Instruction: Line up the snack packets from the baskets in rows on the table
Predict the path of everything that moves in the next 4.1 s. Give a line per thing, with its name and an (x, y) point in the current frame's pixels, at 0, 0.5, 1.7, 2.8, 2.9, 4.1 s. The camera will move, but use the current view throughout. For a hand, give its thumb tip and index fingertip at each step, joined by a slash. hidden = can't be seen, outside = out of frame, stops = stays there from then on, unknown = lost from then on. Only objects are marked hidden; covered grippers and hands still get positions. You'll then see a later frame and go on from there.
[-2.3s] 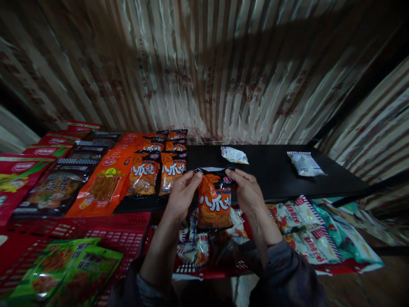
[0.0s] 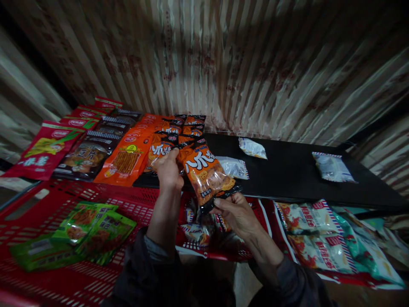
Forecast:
orange and black snack packet: (206, 174) (216, 165) (205, 179) (211, 164) (214, 158) (214, 143)
left hand: (180, 147)/(178, 154) (201, 148)/(196, 152) (190, 152)/(186, 152) (188, 145)/(184, 147) (195, 147)/(191, 150) (217, 156)/(211, 148)
right hand: (216, 199)/(225, 203) (221, 190)/(229, 188) (230, 192)/(231, 196) (239, 176)/(241, 180) (238, 173)/(240, 177) (231, 168)/(233, 166)

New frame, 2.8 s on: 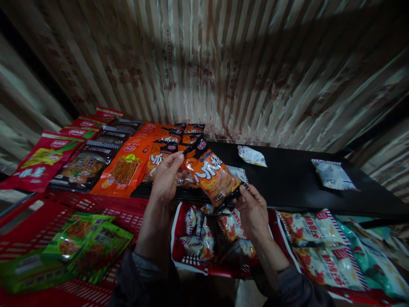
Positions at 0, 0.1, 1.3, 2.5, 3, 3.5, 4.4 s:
orange and black snack packet: (210, 175) (213, 169) (213, 153) (212, 151) (208, 154) (203, 161) (234, 191)
left hand: (187, 156)/(184, 157) (195, 157)/(191, 160) (216, 166)/(211, 158) (208, 166)/(197, 155) (199, 159)/(205, 157) (201, 162)/(197, 155) (238, 195)/(237, 182)
right hand: (240, 187)/(241, 190) (239, 184)/(241, 187) (231, 179)/(233, 175) (228, 178)/(229, 173) (222, 192)/(216, 180) (209, 201)/(199, 189) (253, 166)/(253, 172)

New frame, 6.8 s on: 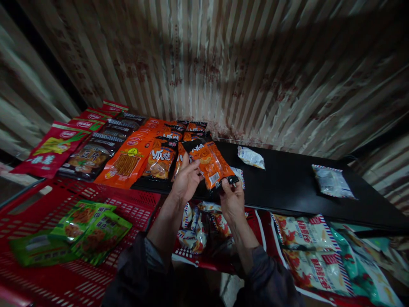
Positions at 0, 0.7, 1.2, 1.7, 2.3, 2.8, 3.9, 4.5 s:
orange and black snack packet: (213, 165) (215, 161) (218, 161) (220, 161) (220, 163) (218, 164) (225, 159) (225, 157)
left hand: (201, 160)/(196, 147) (216, 166)/(212, 160) (219, 171)/(215, 157) (221, 173)/(219, 159) (212, 168)/(213, 158) (216, 172)/(212, 157) (217, 171)/(212, 167) (214, 179)/(212, 162)
right hand: (224, 179)/(228, 178) (223, 179)/(226, 178) (227, 182)/(234, 165) (227, 186)/(230, 165) (220, 189)/(230, 165) (207, 194)/(223, 166) (231, 176)/(228, 170) (234, 171)/(235, 165)

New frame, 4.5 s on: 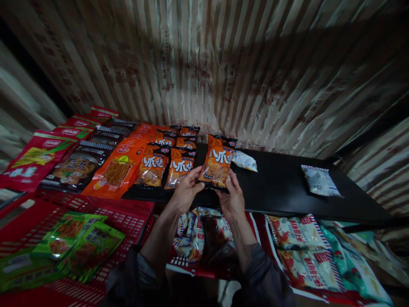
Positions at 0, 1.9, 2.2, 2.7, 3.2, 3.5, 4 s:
orange and black snack packet: (217, 162) (222, 163) (223, 163) (219, 164) (198, 174) (180, 182) (174, 198)
left hand: (207, 185)/(205, 168) (202, 179)/(203, 168) (205, 182)/(206, 169) (199, 182)/(202, 168) (177, 194)/(179, 181) (161, 203)/(163, 189) (156, 217)/(159, 204)

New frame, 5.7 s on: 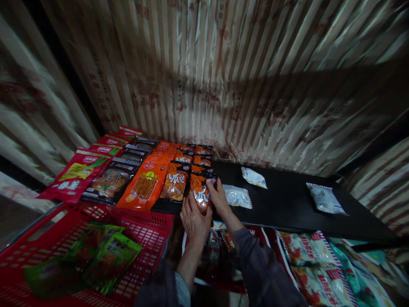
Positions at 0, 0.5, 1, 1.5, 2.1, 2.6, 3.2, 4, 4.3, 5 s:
orange and black snack packet: (202, 194) (202, 194) (202, 192) (202, 189) stops
left hand: (205, 206)/(190, 192) (205, 205)/(192, 191) (205, 202)/(192, 189) (204, 198)/(193, 185) (204, 195)/(193, 182) (202, 194)/(190, 181) (201, 191)/(191, 180) stops

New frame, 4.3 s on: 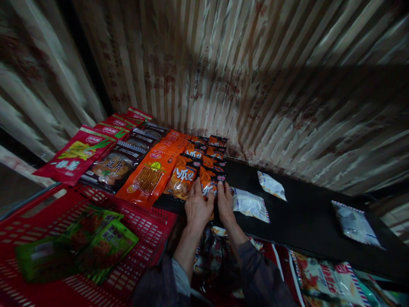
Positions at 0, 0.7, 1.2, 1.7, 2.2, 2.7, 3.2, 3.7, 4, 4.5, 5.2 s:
left hand: (209, 191)/(199, 178) (209, 191)/(199, 177) (209, 190)/(200, 176) (210, 189)/(201, 175) (211, 186)/(200, 173) (212, 180)/(200, 168) (212, 179)/(203, 167) (184, 174)/(187, 169) (174, 175)/(175, 172) (164, 176)/(168, 170) (190, 187)/(182, 171)
right hand: (221, 182)/(217, 178) (224, 180)/(225, 175) (227, 172)/(226, 169) (225, 167)/(223, 165) (231, 155)/(226, 157) (226, 159)/(219, 166) (235, 165)/(230, 164) (223, 191)/(228, 179) (204, 208)/(215, 187) (204, 205)/(212, 186) (201, 206)/(207, 189)

